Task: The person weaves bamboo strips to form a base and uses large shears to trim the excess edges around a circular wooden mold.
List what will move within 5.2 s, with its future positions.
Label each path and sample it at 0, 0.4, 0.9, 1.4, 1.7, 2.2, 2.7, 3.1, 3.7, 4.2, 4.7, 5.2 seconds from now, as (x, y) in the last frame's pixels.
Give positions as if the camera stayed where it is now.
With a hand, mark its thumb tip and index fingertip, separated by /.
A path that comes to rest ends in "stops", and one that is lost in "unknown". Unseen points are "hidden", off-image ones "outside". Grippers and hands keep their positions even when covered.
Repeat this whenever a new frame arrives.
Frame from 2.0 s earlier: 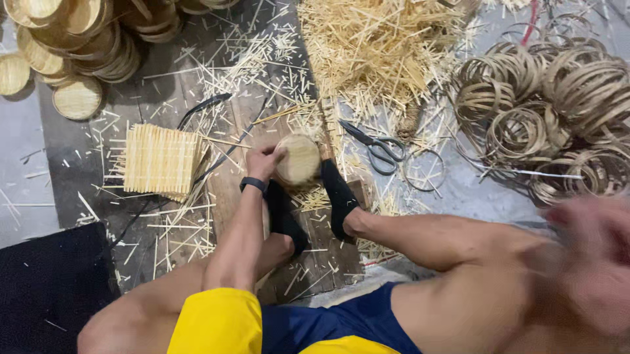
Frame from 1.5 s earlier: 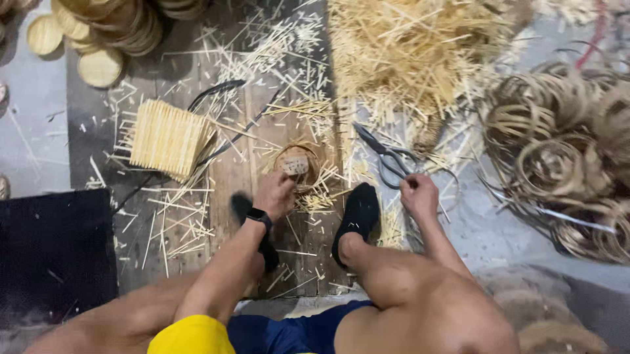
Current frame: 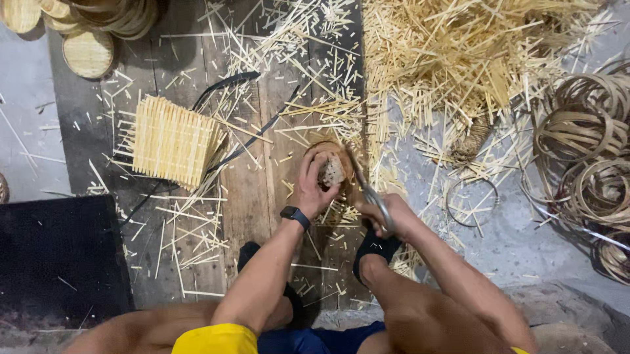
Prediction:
large metal shears: (370, 195) (391, 185) (379, 173) (377, 170) (380, 172) (375, 168) (385, 170) (382, 171) (376, 169) (377, 167) (414, 152) (432, 162)
round wooden mold with block handle: (330, 169) (329, 169) (334, 172) (333, 175) (333, 173) (334, 173) (333, 175) (331, 176) (329, 175) (332, 178) (330, 184) (332, 194)
round woven bamboo tray: (329, 165) (328, 165) (332, 170) (333, 172) (332, 170) (333, 170) (333, 173) (330, 174) (327, 174) (331, 176) (328, 179) (333, 187)
left hand: (336, 185)/(325, 157) (341, 186)/(329, 156) (337, 187)/(329, 154) (331, 195)/(339, 161) (344, 184)/(319, 157) (339, 189)/(324, 156) (335, 194)/(327, 158) (326, 190)/(327, 161) (340, 190)/(319, 161) (331, 195)/(337, 161) (314, 162)/(312, 158) (320, 166)/(320, 162)
right hand: (361, 202)/(367, 212) (384, 193)/(405, 192) (382, 185)/(406, 175) (388, 181)/(405, 172) (384, 183)/(405, 171) (383, 181)/(402, 170) (393, 177)/(407, 169) (396, 176)/(405, 171) (384, 183)/(398, 167) (383, 183)/(399, 170) (405, 180)/(424, 164) (353, 179)/(356, 180)

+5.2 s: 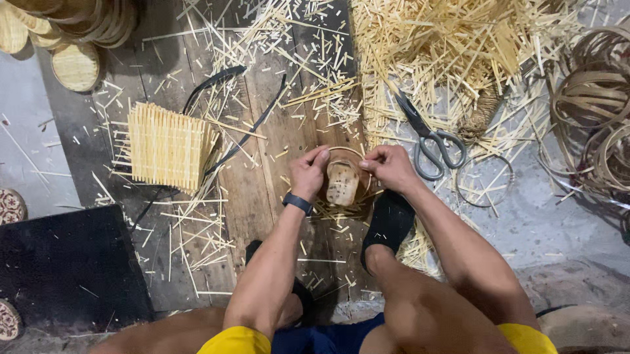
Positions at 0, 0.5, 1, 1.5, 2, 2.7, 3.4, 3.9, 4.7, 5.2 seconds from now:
round wooden mold with block handle: (342, 180) (337, 170) (347, 172) (365, 158) (363, 162) (385, 169) (360, 171) (340, 161) (337, 163) hidden
round woven bamboo tray: (342, 173) (338, 171) (340, 158) (362, 146) (352, 142) (271, 68) hidden hidden hidden hidden
woven bamboo mat: (167, 147) (167, 147) (167, 147) (167, 147) (167, 147) (167, 147) (167, 147) (167, 147) (287, 122) (341, 154)
left hand: (327, 153)/(327, 148) (319, 181)/(323, 178) (325, 167)/(324, 160) (346, 139)/(349, 134) (336, 128)/(333, 142) (248, 90)/(235, 69) (352, 141)/(350, 144) (303, 128)/(290, 121) (303, 157)/(303, 143) (320, 156)/(315, 150)
right hand: (361, 164)/(365, 164) (361, 170)/(363, 175) (350, 169)/(365, 160) (357, 161)/(378, 148) (369, 159)/(379, 145) (400, 159)/(403, 153) (385, 154)/(375, 145) (370, 151)/(367, 146) (389, 137)/(381, 141) (371, 153)/(378, 149)

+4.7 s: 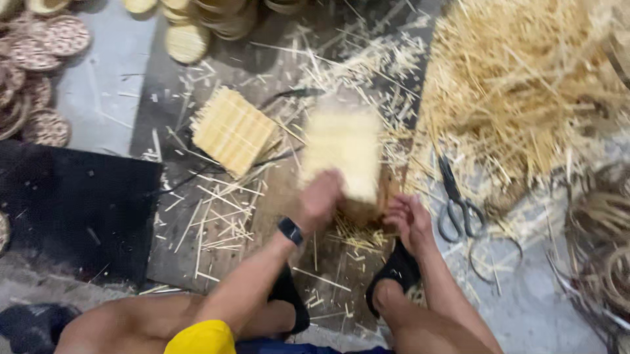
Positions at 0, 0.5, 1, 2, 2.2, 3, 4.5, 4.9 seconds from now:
woven bamboo mat: (342, 155) (364, 200) (361, 187) stops
thin bamboo ring: (495, 260) (495, 260) (519, 263) outside outside (364, 248) (355, 194) (352, 196)
left hand: (330, 191)/(338, 178) (336, 196)/(332, 189) (344, 188)/(338, 171) (452, 171)/(445, 213) (388, 159)/(375, 212) (349, 152)/(340, 166) (331, 178)/(327, 174) (332, 181)/(327, 181)
right hand: (405, 200)/(395, 202) (382, 209)/(388, 208) (484, 265)/(497, 265) (453, 239)/(459, 231) (396, 215)/(399, 215) (419, 179)/(400, 203) (380, 189)/(386, 185) (381, 192)/(393, 189)

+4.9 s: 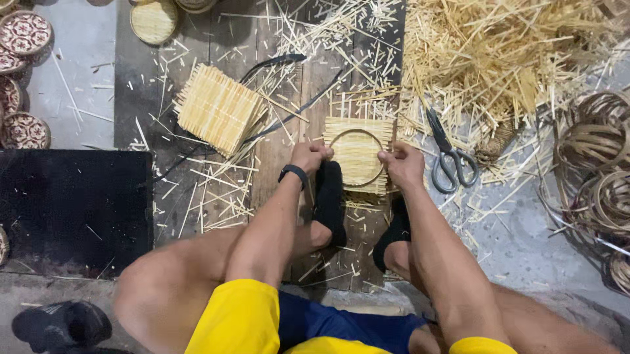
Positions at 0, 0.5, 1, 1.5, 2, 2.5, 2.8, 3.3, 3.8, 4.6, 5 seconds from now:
large metal shears: (448, 151) (448, 151) (448, 151) (448, 151) (448, 151) (448, 151) (448, 151) (448, 151) (445, 154) (423, 180) (402, 170)
woven bamboo mat: (355, 154) (355, 154) (355, 154) (355, 154) (368, 156) (371, 157) (371, 159) (373, 152) stops
left hand: (331, 151)/(326, 152) (328, 148)/(322, 146) (331, 149)/(327, 144) (351, 136)/(350, 126) (368, 130)/(367, 127) (367, 132)/(365, 130) (367, 133)/(364, 134) (373, 134)/(372, 123) (368, 188)/(373, 176) (374, 184)/(383, 164) (371, 179)/(367, 149)
right hand: (381, 153)/(393, 149) (382, 149)/(388, 146) (383, 151)/(388, 148) (367, 166)/(370, 179) (353, 182)/(351, 190) (365, 179)/(361, 186) (384, 151)/(386, 158) (472, 110)/(473, 113) (450, 179)/(461, 169) (413, 194)/(427, 190) (406, 185)/(423, 175)

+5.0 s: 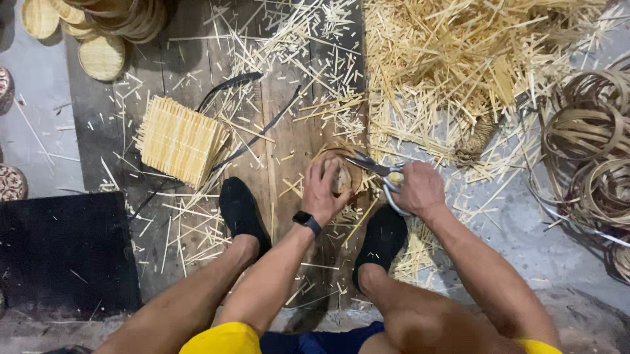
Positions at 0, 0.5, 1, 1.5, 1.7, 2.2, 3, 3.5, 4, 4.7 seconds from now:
large metal shears: (384, 173) (395, 175) (395, 174) (390, 173) (386, 171) (395, 171) (388, 168) (402, 166) (426, 158) (426, 158)
round wooden mold with block handle: (337, 174) (339, 176) (335, 175) (336, 176) (340, 177) (338, 177) (338, 179) (338, 181) (339, 185) (345, 192)
woven bamboo mat: (337, 171) (338, 173) (334, 173) (335, 174) (339, 175) (338, 175) (338, 177) (338, 179) (338, 181) (344, 187)
left hand: (346, 190)/(337, 160) (341, 195)/(347, 166) (347, 184)/(321, 163) (351, 185)/(321, 162) (349, 190)/(331, 160) (348, 195)/(334, 160) (339, 198)/(345, 171) (336, 201)/(352, 178) (329, 163)/(317, 155) (333, 172)/(330, 166)
right hand: (389, 188)/(409, 175) (401, 186)/(415, 176) (402, 181)/(416, 174) (395, 185)/(413, 172) (396, 182)/(410, 173) (401, 181)/(415, 171) (400, 180)/(411, 168) (407, 180)/(425, 181) (379, 180)/(390, 176) (361, 176)/(364, 174)

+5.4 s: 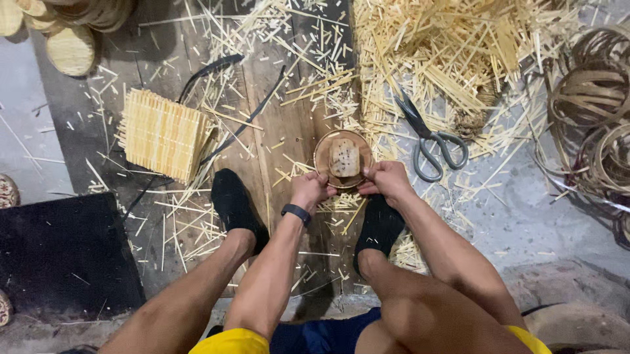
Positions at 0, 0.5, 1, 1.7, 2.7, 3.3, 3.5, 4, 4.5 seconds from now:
round wooden mold with block handle: (344, 158) (358, 170) (377, 161) (351, 152) (327, 154) (327, 154) hidden hidden hidden
woven bamboo mat: (344, 159) (348, 159) (295, 157) hidden hidden hidden hidden hidden hidden
thin bamboo ring: (344, 159) (348, 159) (295, 157) hidden hidden hidden hidden hidden hidden
woven bamboo mat: (162, 135) (162, 135) (162, 135) (162, 135) (163, 122) (217, 106) (325, 162) (330, 162) (331, 163)
left hand: (326, 175)/(329, 177) (340, 155)/(342, 147) (284, 122)/(282, 126) (332, 124)/(336, 141) (186, 131)/(181, 123) (249, 149)/(247, 142) (324, 197)/(325, 187) (297, 161)/(291, 158) (209, 156)/(182, 159)
right hand: (364, 167)/(365, 176) (353, 175)/(366, 168) (388, 156)/(381, 155) (377, 151)/(362, 147) (370, 158)/(364, 163) (375, 148)/(364, 153) (366, 157)/(362, 160) (361, 163)/(367, 167) (362, 159)/(369, 159)

